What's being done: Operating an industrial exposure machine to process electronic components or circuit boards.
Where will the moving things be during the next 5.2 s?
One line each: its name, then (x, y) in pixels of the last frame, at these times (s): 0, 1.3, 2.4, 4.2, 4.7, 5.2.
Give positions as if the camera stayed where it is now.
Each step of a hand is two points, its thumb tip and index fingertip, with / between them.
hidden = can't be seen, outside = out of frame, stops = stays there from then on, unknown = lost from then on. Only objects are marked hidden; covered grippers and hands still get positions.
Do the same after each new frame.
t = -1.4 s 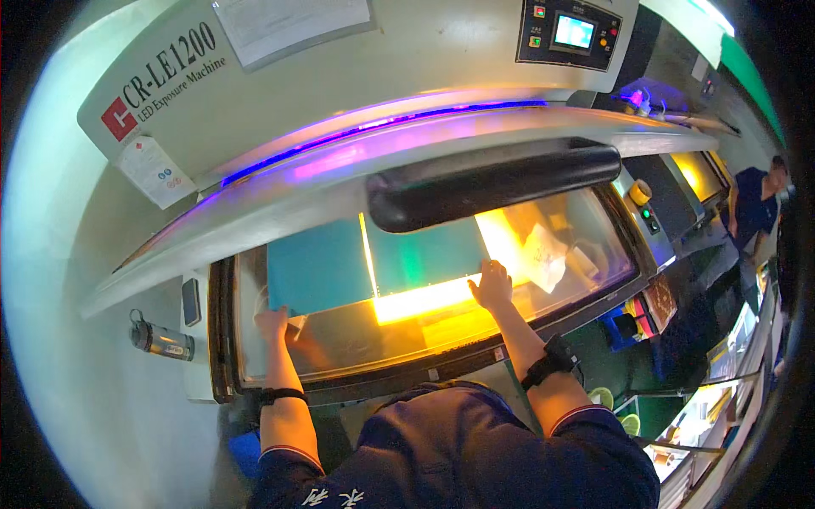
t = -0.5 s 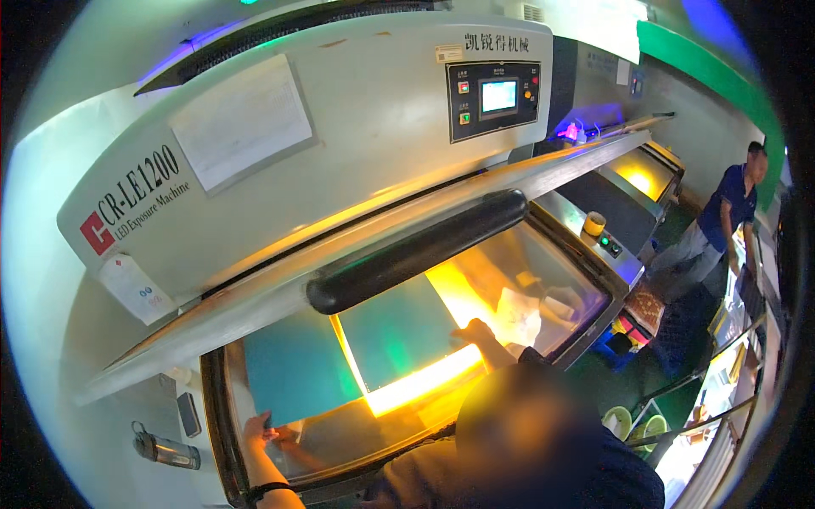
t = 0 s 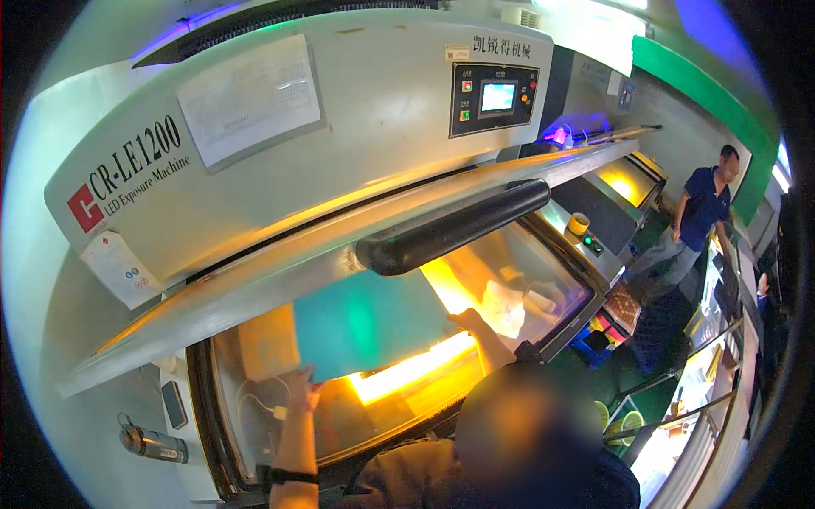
teal circuit board: (357, 328) (454, 425) hidden hidden hidden hidden
teal circuit board: (386, 318) (454, 425) hidden hidden hidden hidden
left hand: (316, 374)/(310, 363) (368, 398)/(367, 385) outside (386, 470)/(387, 464) (387, 459)/(389, 459) (381, 470)/(383, 470)
right hand: (443, 318)/(457, 326) (487, 446)/(479, 446) outside unknown

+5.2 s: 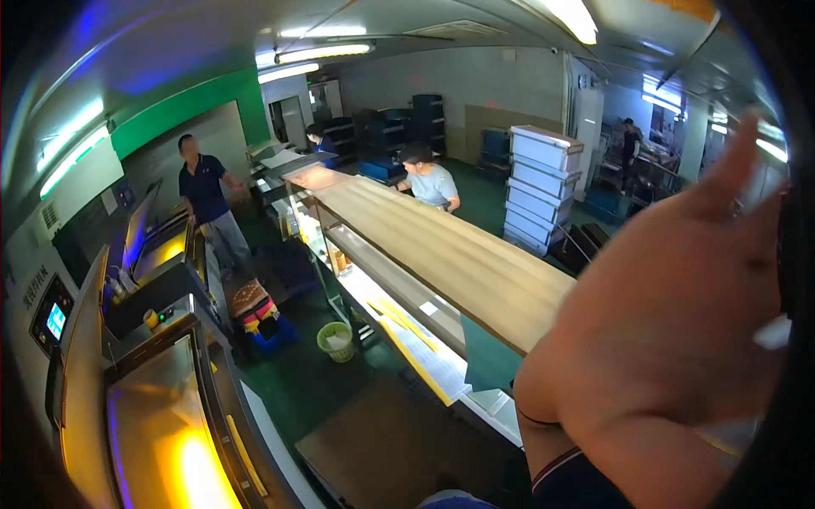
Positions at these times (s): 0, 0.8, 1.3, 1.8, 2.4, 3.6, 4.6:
large dark brown circuit board: hidden (659, 317) (659, 317) (520, 327) (329, 386) outside hidden
exposure frame lid with black handle: (83, 369) (83, 369) (83, 369) (83, 369) (83, 369) hidden (150, 476)
left hand: outside (382, 477)/(387, 472) (360, 506)/(364, 501) (355, 495)/(357, 489) (297, 470)/(293, 460) outside (257, 496)/(249, 484)

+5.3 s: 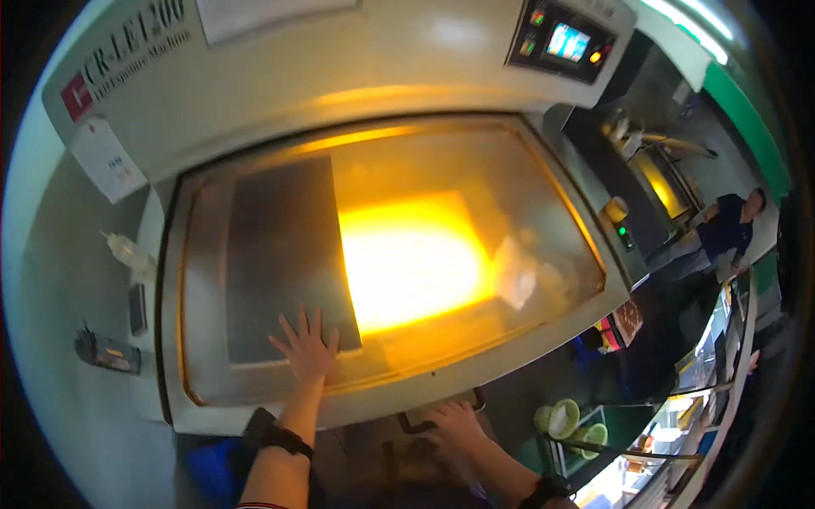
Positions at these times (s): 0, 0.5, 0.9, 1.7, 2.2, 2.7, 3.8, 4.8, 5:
yellow squeegee: (464, 346) (464, 346) (436, 353) (451, 402) (298, 343) (286, 193) (296, 259) (377, 359) (393, 353)
exposure frame lid with black handle: (382, 261) (396, 273) stops
left hand: (335, 333)/(316, 309) (332, 338)/(313, 311) (317, 337)/(303, 311) (377, 397)/(378, 350) (262, 368)/(269, 338) (251, 218)/(261, 196) (255, 293)/(265, 264) (296, 406)/(318, 371) (310, 401)/(329, 361)
right hand: (426, 428)/(430, 417) (463, 379)/(461, 371) (484, 382)/(483, 372) (521, 397)/(513, 384) (363, 354)/(349, 329) (340, 202)/(324, 186) (356, 275)/(338, 256) (419, 381)/(406, 357) (460, 333)/(447, 326)

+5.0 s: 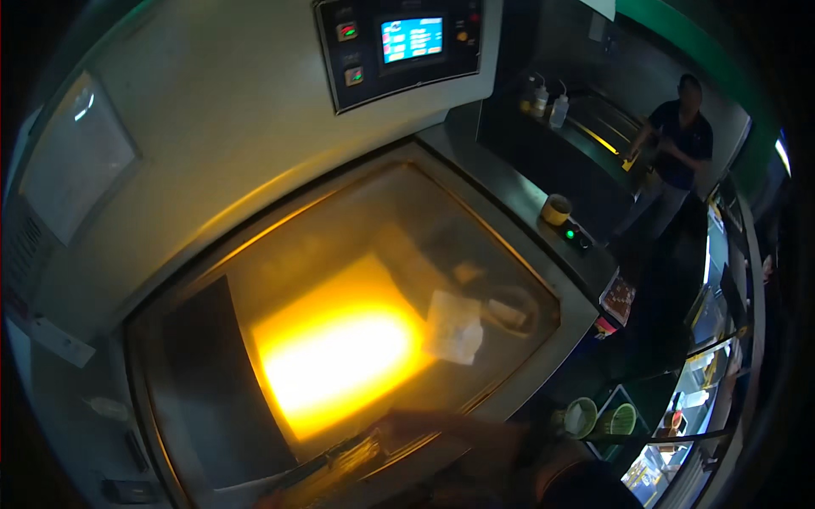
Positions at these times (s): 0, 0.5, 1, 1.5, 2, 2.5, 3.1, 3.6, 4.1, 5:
small dark circuit board: hidden hidden hidden hidden hidden hidden hidden (200, 337) (200, 337) (257, 396)
yellow squeegee: (325, 473) (338, 459) (309, 502) (202, 330) (214, 298) (255, 427) (376, 437) (367, 445) hidden hidden
exposure frame lid with black handle: hidden hidden hidden hidden hidden hidden hidden (271, 322) (310, 332) (153, 432)
left hand: outside/(280, 484) (300, 506)/(301, 478) outside/(269, 502) (182, 362)/(184, 336) (191, 333)/(191, 305) (240, 456)/(236, 428) outside outside outside unknown
right hand: (392, 429)/(379, 422) (564, 264)/(583, 239) (357, 495)/(333, 487) (240, 315)/(224, 303) (256, 283)/(239, 273) (300, 415)/(280, 402) (431, 410)/(400, 401) (358, 437)/(343, 418) (394, 487)/(405, 462) (303, 472)/(301, 448)

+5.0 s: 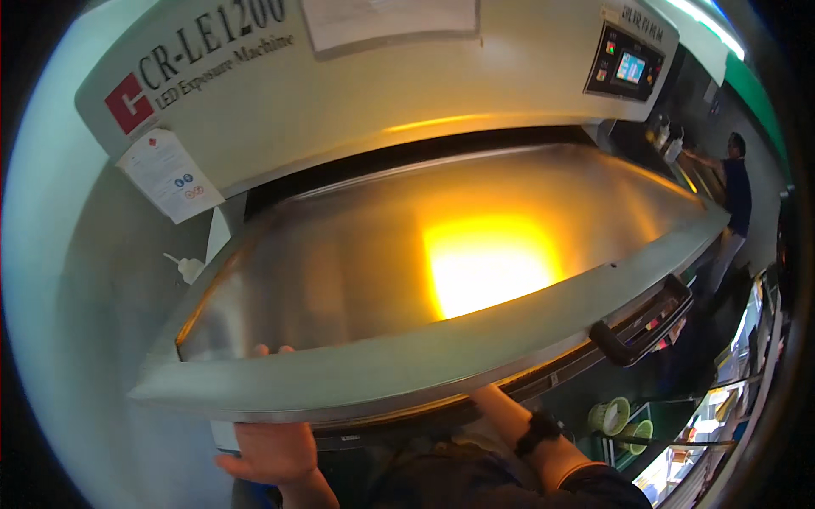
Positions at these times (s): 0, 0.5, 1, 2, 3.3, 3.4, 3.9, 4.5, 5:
small dark circuit board: (419, 286) (448, 325) (423, 313) (499, 482) outside outside outside hidden hidden
green circuit board: hidden hidden hidden hidden hidden outside (524, 328) (401, 298) (397, 305)
exposure frame lid with black handle: (433, 255) (589, 216) (494, 232) (624, 235) stops
left hand: (222, 462)/(233, 360) (213, 340)/(181, 325) (227, 384)/(239, 316) (417, 442)/(415, 452) (515, 497)/(516, 490) (524, 477)/(527, 474) (439, 391)/(446, 379) (399, 348)/(405, 347) (436, 392)/(431, 367)
right hand: (434, 375)/(440, 350) (473, 332)/(501, 314) (466, 339)/(492, 333) (460, 507)/(467, 499) outside outside (517, 451)/(535, 426) unknown

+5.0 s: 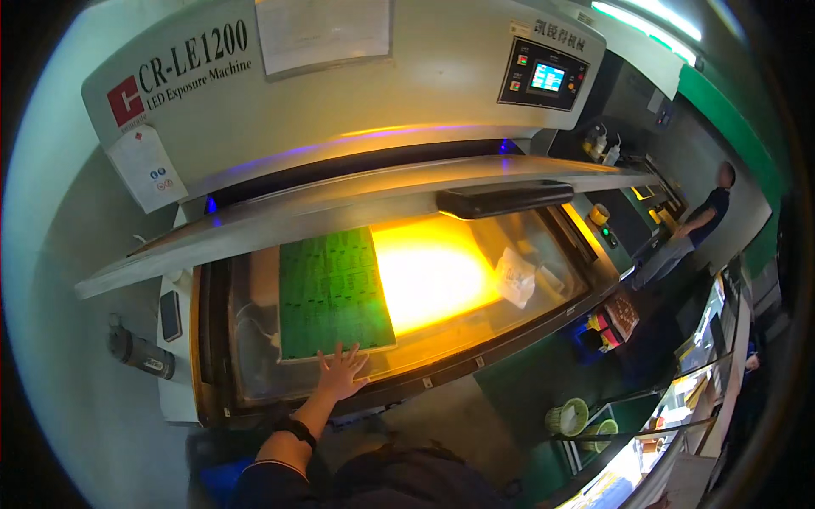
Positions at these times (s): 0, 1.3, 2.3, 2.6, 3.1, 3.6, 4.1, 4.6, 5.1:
gray circuit board: (688, 484) (440, 280) (428, 257) stops
yellow squeegee: hidden hidden hidden hidden hidden (551, 432) (442, 367) (344, 318) (316, 221)
exposure frame lid with black handle: (369, 204) (452, 204) (426, 274) (425, 271) (395, 276) stops
left hand: (369, 377)/(365, 355) (465, 253)/(463, 227) (451, 414)/(431, 414) (442, 415)/(435, 403) (350, 362)/(333, 346) (335, 339)/(314, 324) (369, 379)/(358, 342) (293, 339)/(305, 317) (277, 240)/(285, 220)
right hand: (659, 504)/(660, 507) (446, 339)/(442, 322) (511, 385)/(511, 373) (473, 386)/(474, 379) (475, 383)/(477, 377) (521, 471)/(522, 466) (515, 373)/(500, 364) (395, 317)/(379, 303) (359, 223)/(345, 210)

